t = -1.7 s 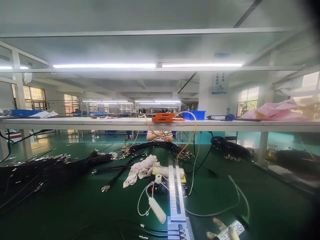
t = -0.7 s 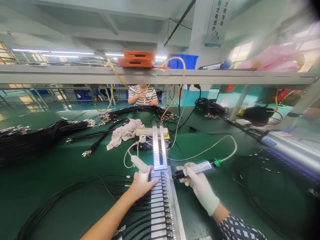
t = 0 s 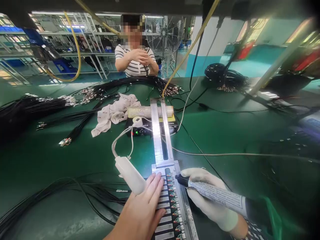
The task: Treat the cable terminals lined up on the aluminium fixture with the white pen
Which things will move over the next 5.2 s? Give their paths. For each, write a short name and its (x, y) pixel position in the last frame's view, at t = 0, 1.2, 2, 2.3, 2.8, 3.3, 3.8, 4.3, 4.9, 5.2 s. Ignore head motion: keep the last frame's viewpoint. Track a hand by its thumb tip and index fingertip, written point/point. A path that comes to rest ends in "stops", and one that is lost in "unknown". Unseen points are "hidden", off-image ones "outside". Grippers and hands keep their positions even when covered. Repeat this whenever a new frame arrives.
white dispenser pen with black tip: (220, 196) (218, 194) (216, 190) (216, 190) (217, 191) (219, 193) stops

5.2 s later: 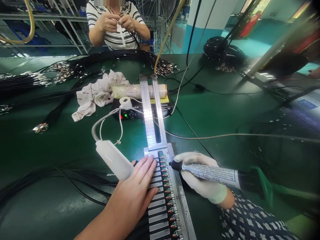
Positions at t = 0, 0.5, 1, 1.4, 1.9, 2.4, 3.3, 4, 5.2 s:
white dispenser pen with black tip: (211, 173) (216, 179) (214, 178) (215, 180) (215, 180) (214, 177) (217, 186) (220, 191) (225, 192)
right hand: (182, 169)/(183, 166) (185, 174)/(187, 172) (184, 172)/(184, 170) (184, 175)/(185, 173) (184, 173)/(186, 172) (183, 172)/(184, 168) (186, 178)/(187, 175) (186, 183)/(188, 179) (189, 181)/(192, 177)

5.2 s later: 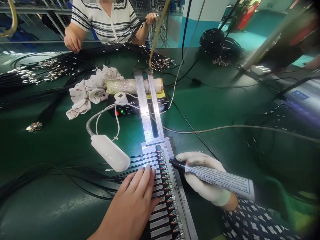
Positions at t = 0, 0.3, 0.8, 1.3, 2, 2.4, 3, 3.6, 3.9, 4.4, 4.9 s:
white dispenser pen with black tip: (219, 179) (219, 186) (217, 185) (219, 187) (218, 184) (229, 194) (220, 192) (223, 195) (221, 192) (220, 193) (225, 206)
left hand: (160, 192)/(156, 174) (159, 193)/(155, 173) (159, 192)/(155, 173) (159, 192)/(156, 173) (158, 193)/(155, 172) (160, 195)/(155, 174) (160, 197)/(156, 176) (160, 198)/(156, 175) (160, 196)/(156, 175) (159, 201)/(157, 178) (161, 219)/(161, 192)
right hand: (186, 172)/(188, 167) (185, 181)/(187, 175) (184, 179)/(185, 172) (186, 180)/(187, 176) (184, 178)/(185, 173) (190, 183)/(191, 179) (186, 185)/(188, 180) (188, 186)/(189, 184) (186, 187)/(188, 180) (187, 184)/(189, 180) (189, 194)/(192, 192)

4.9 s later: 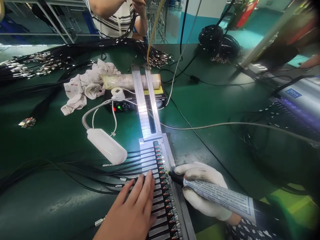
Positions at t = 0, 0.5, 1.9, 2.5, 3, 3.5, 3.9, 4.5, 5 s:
white dispenser pen with black tip: (219, 196) (218, 195) (221, 195) (224, 195) (223, 202) (223, 204) (224, 203) stops
left hand: (158, 210)/(158, 186) (159, 212)/(157, 187) (163, 214)/(158, 188) (163, 217)/(157, 187) (163, 219)/(158, 190) (158, 211)/(159, 190) (164, 215)/(158, 189) (158, 212)/(158, 191) (160, 212)/(157, 189)
right hand: (185, 186)/(187, 184) (185, 186)/(186, 183) (187, 187)/(189, 184) (189, 185)/(190, 183) (188, 191)/(190, 187) (189, 193)/(190, 188) (189, 193)/(191, 190) (188, 191)/(190, 187) (188, 190)/(190, 187)

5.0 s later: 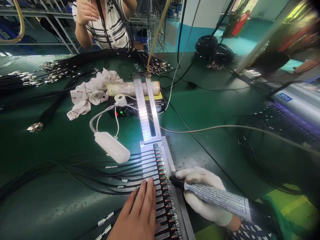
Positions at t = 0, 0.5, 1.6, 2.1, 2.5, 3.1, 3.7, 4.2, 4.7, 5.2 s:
white dispenser pen with black tip: (218, 197) (218, 199) (221, 207) (223, 209) (223, 209) (221, 205) (221, 206) (227, 219) stops
left hand: (160, 211)/(157, 191) (165, 222)/(158, 192) (164, 230)/(160, 205) (163, 225)/(160, 203) (165, 228)/(161, 205) (165, 228)/(160, 204) (165, 231)/(160, 205) (162, 239)/(161, 211) unknown
right hand: (186, 189)/(187, 186) (186, 192)/(187, 188) (188, 198)/(189, 194) (189, 201)/(190, 196) (189, 200)/(191, 196) (188, 196)/(189, 194) (188, 196)/(189, 194) (191, 208)/(193, 203) stops

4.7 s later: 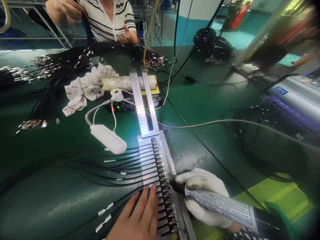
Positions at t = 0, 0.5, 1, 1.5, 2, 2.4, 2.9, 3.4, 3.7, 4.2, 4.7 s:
white dispenser pen with black tip: (219, 203) (220, 203) (221, 205) (220, 202) (234, 218) (225, 215) (225, 218) (226, 217) (226, 218) (226, 219) (227, 215)
right hand: (186, 197)/(188, 190) (187, 196)/(188, 190) (189, 198)/(190, 193) (187, 196)/(189, 190) (194, 202)/(195, 198) (190, 204)/(191, 199) (190, 206)/(192, 202) (191, 207)/(192, 201) (192, 210)/(193, 202) (193, 208)/(194, 202) (193, 204)/(193, 199)

